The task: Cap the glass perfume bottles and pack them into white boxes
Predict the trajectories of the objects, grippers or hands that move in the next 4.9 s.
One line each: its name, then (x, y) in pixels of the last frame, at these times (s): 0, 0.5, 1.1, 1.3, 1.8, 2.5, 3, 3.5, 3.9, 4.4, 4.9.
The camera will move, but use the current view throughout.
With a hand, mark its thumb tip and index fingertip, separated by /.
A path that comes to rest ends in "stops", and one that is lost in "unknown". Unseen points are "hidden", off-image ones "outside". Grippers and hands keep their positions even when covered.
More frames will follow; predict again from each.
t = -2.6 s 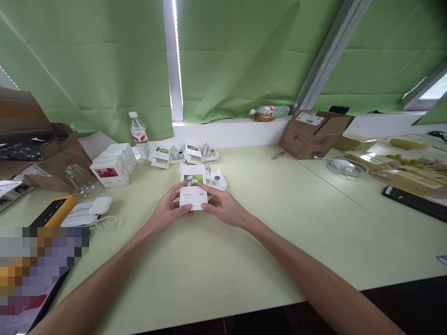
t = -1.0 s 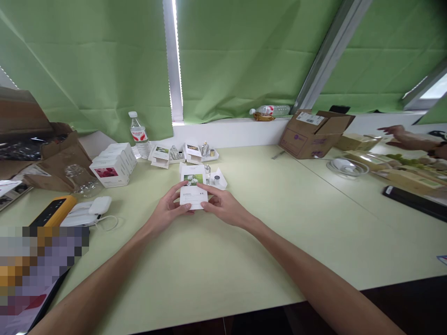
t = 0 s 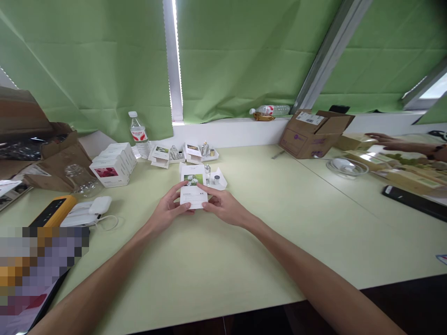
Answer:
left hand: (191, 203)/(189, 181) (190, 201)/(189, 182) (190, 201)/(188, 182) (190, 201)/(188, 182) (190, 199)/(188, 182) (192, 205)/(188, 183) (192, 204)/(188, 184) (191, 203)/(188, 184) (191, 203)/(188, 184) (184, 193)/(176, 175) (185, 195)/(188, 187)

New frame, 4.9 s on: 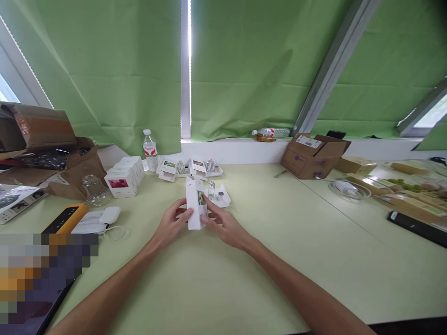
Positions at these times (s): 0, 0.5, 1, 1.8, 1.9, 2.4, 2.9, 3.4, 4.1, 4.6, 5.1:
white perfume box with green flower picture: (195, 205) (200, 213) (196, 218) (172, 201) (171, 201) (166, 209) stops
plain white cardboard insert: (216, 201) (216, 201) (216, 201) (216, 201) (216, 201) (216, 201) (209, 203) (209, 206) (204, 207) (201, 208) (198, 211)
glass perfume bottle: (212, 190) (212, 190) (212, 190) (212, 190) (212, 190) (212, 190) (212, 190) (212, 190) (216, 202) (216, 201) (212, 194)
dark round perfume cap: (221, 195) (221, 195) (221, 195) (221, 195) (221, 195) (221, 195) (221, 195) (228, 206) hidden hidden hidden
left hand: (192, 209)/(194, 202) (197, 216)/(191, 208) (194, 211)/(191, 199) (169, 193)/(163, 185) (168, 193)/(162, 186) (164, 201)/(155, 193) (192, 216)/(194, 206) (215, 241)/(214, 219) (223, 252)/(220, 230) (224, 255)/(218, 229) (224, 258)/(216, 232)
right hand: (204, 219)/(205, 195) (200, 236)/(195, 206) (200, 237)/(194, 221) (208, 219)/(202, 215) (209, 217)/(204, 212) (214, 222)/(211, 212) (218, 223)/(226, 235) (224, 212)/(232, 224) (208, 208)/(221, 205) (212, 206)/(219, 209) (214, 199)/(220, 202)

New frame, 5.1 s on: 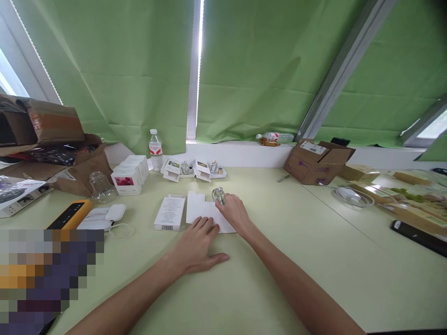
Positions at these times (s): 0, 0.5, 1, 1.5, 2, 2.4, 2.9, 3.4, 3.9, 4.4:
plain white cardboard insert: (208, 212) (208, 214) (214, 219) (216, 218) (212, 219) (213, 224) (219, 228) (210, 221) (213, 215) (209, 212)
left hand: (230, 260)/(221, 234) (228, 256)/(221, 239) (226, 253)/(221, 241) (196, 210)/(187, 188) (191, 207)/(206, 212) (200, 211)/(214, 213) unknown
right hand: (218, 201)/(224, 204) (216, 196)/(225, 195) (234, 211)/(244, 219) (240, 204)/(243, 210) (230, 205)/(239, 215) (226, 210)/(234, 219) (223, 222)/(231, 226) (221, 209)/(224, 219) (223, 206)/(224, 219) (224, 201)/(219, 216)

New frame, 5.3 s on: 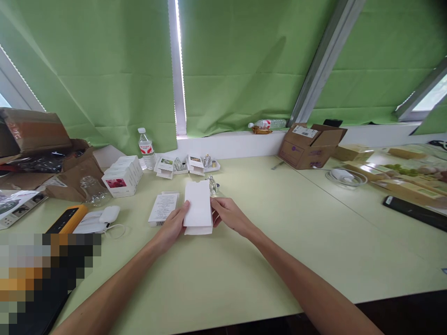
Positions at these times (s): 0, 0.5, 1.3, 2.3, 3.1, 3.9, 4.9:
plain white cardboard insert: (198, 207) (199, 207) (196, 205) (200, 201) (199, 200) (200, 201) (203, 198)
left hand: (189, 202)/(199, 208) (191, 204)/(200, 211) (189, 202)/(197, 207) (193, 205)/(196, 201) (193, 205)/(195, 202) (193, 204)/(200, 205) (205, 221)/(198, 194)

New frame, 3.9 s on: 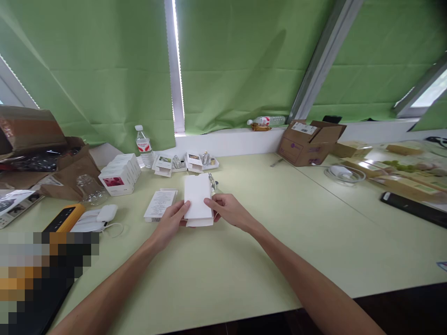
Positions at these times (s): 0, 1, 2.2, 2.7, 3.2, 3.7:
left hand: (191, 202)/(198, 203) (203, 218)/(196, 192) (200, 215)/(188, 189) (198, 212)/(188, 189) (198, 212)/(192, 191) (198, 212)/(193, 192)
right hand: (206, 200)/(211, 212) (210, 195)/(210, 207) (207, 200)/(208, 209) (207, 201)/(202, 198) (209, 196)/(204, 203) (210, 195)/(207, 205)

